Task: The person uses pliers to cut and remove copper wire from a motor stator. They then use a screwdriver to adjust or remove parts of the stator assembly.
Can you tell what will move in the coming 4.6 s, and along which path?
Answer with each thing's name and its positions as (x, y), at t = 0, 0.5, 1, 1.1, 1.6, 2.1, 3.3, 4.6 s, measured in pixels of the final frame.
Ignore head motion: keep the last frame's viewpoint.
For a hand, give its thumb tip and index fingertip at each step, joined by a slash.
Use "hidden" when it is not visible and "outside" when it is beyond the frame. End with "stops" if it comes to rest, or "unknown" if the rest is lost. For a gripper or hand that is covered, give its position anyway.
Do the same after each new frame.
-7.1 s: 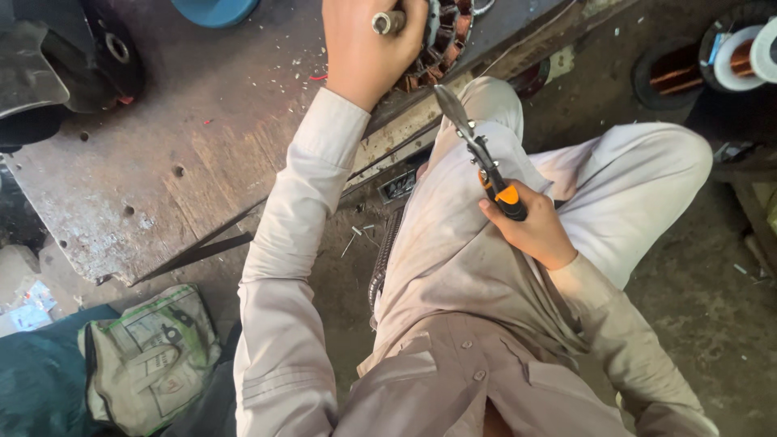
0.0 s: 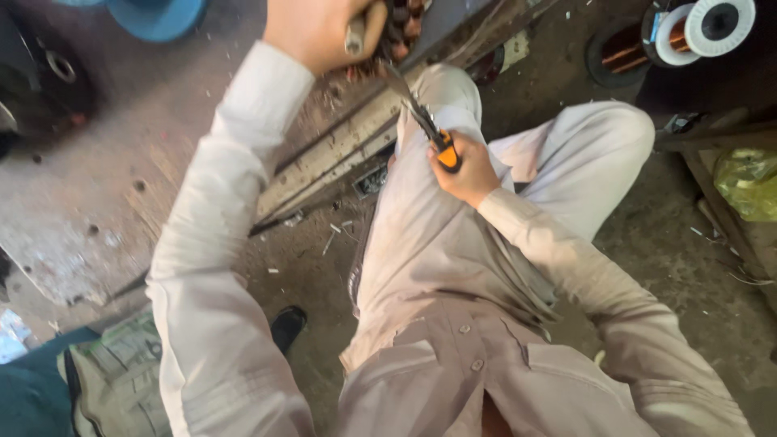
copper-wound motor stator with shaft: hidden hidden (343, 26) (347, 22) (348, 17) (356, 27) (356, 14) (371, 21)
orange and black cutting snips: (426, 121) (440, 141) (449, 140) (452, 142) (450, 133) (422, 131) (450, 143) (478, 139)
right hand: (429, 143)/(440, 142) (442, 171)/(462, 167) (450, 182)/(452, 174) (450, 185)/(452, 179) (456, 180)/(450, 171) (426, 163)/(432, 151) (455, 199)/(448, 184) (489, 167)/(469, 160)

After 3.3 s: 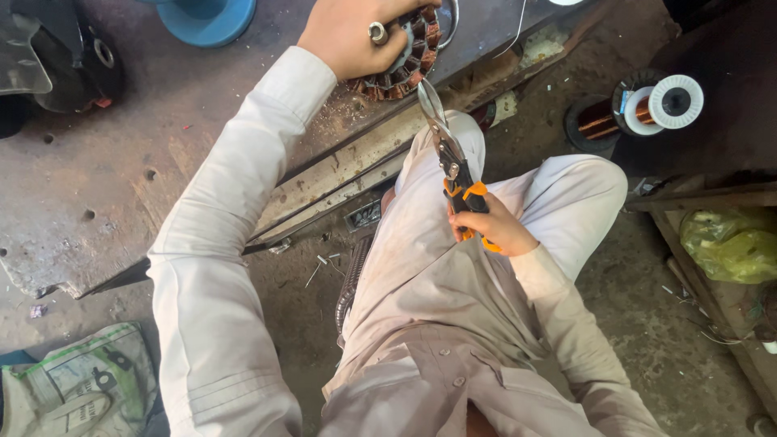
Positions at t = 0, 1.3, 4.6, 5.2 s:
copper-wound motor stator with shaft: (388, 46) (402, 52) (392, 68) (391, 67)
orange and black cutting snips: (454, 170) (480, 168) (454, 162) (441, 148)
left hand: (396, 31)/outside (409, 24)/(421, 11) (408, 51)/(415, 44) unknown
right hand: (455, 221)/(448, 208) (489, 193)/(471, 186) (452, 202)/(460, 190) (450, 167)/(462, 161)

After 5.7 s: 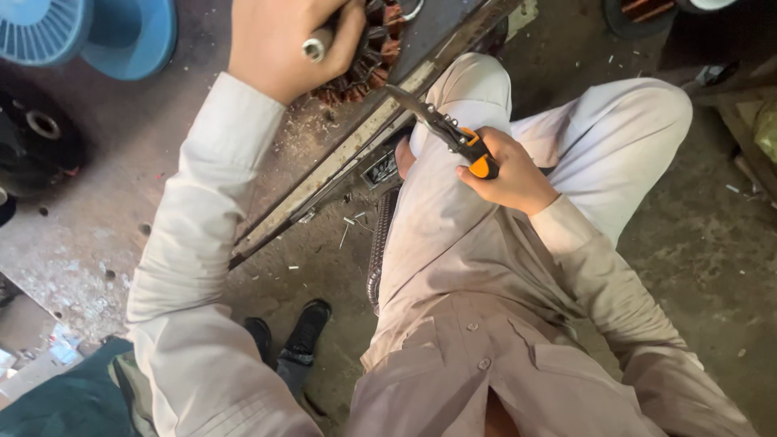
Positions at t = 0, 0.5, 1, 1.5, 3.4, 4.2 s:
copper-wound motor stator with shaft: (342, 46) (333, 59) (323, 73) (314, 40) (122, 40) (154, 83)
orange and black cutting snips: (452, 134) (463, 134) (507, 151) (526, 144) (506, 132) (510, 120)
right hand: (460, 172)/(470, 149) (457, 175)/(472, 145) (487, 143)/(477, 141) (514, 125)/(491, 140) (489, 114)/(480, 119) (482, 161)/(527, 111)

